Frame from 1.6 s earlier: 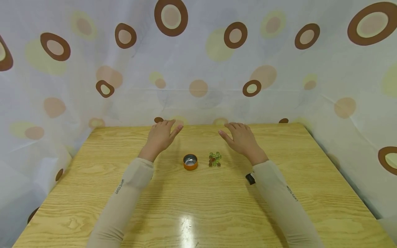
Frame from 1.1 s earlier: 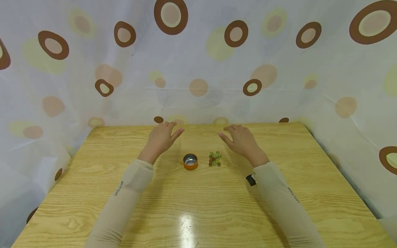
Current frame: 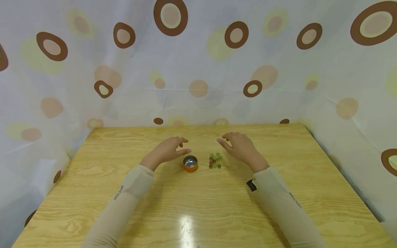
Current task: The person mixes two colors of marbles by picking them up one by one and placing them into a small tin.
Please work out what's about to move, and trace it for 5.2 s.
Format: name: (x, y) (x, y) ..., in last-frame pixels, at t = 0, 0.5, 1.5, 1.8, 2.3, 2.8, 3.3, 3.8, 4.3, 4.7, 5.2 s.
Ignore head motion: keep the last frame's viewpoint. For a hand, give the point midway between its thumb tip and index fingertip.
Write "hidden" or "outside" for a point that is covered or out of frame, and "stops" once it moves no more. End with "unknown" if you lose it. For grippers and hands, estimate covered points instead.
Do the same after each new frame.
left hand: (194, 145) (195, 155) (195, 160) stops
right hand: (224, 139) (225, 139) (225, 142) (223, 143) (223, 144) (224, 147) (223, 150) stops

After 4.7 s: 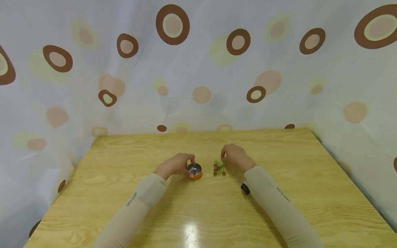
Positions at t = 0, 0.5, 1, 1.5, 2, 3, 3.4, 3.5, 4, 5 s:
green glass marble: (223, 161) (224, 159) (219, 156) (204, 163) (197, 168) (195, 173) stops
right hand: (226, 158) (227, 157) (223, 156) (208, 163) (201, 168) (203, 166) (211, 161) (213, 160) (221, 162) (233, 163)

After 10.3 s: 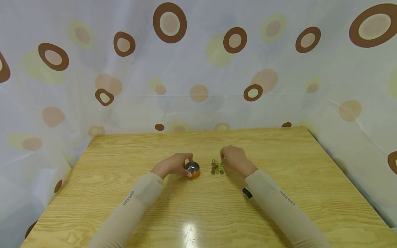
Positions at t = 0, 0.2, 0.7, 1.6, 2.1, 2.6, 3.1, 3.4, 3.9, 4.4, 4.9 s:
green glass marble: (223, 159) (221, 158) (213, 156) (201, 161) (195, 163) (194, 170) stops
right hand: (226, 157) (223, 157) (216, 156) (204, 160) (200, 162) (198, 162) (203, 159) (208, 156) (215, 153) (220, 155) (222, 156)

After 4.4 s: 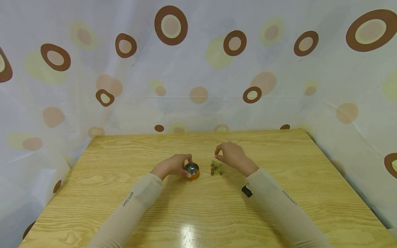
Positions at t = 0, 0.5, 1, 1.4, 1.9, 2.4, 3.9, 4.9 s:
green glass marble: (221, 165) (221, 165) (221, 165) (221, 165) (221, 165) (222, 165) (217, 161) (209, 163)
right hand: (219, 156) (222, 157) (225, 161) (224, 163) (224, 164) (225, 164) (220, 160) (213, 161)

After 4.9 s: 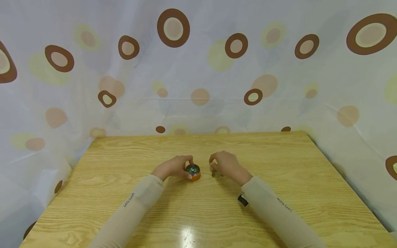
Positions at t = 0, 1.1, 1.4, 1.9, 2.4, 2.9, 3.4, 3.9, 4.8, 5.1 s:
green glass marble: (210, 164) (204, 166) (201, 166) (198, 167) (194, 169) (193, 173) stops
right hand: (214, 163) (207, 164) (205, 165) (202, 166) (199, 167) (201, 165) (207, 162) (214, 162) (220, 163) (222, 165)

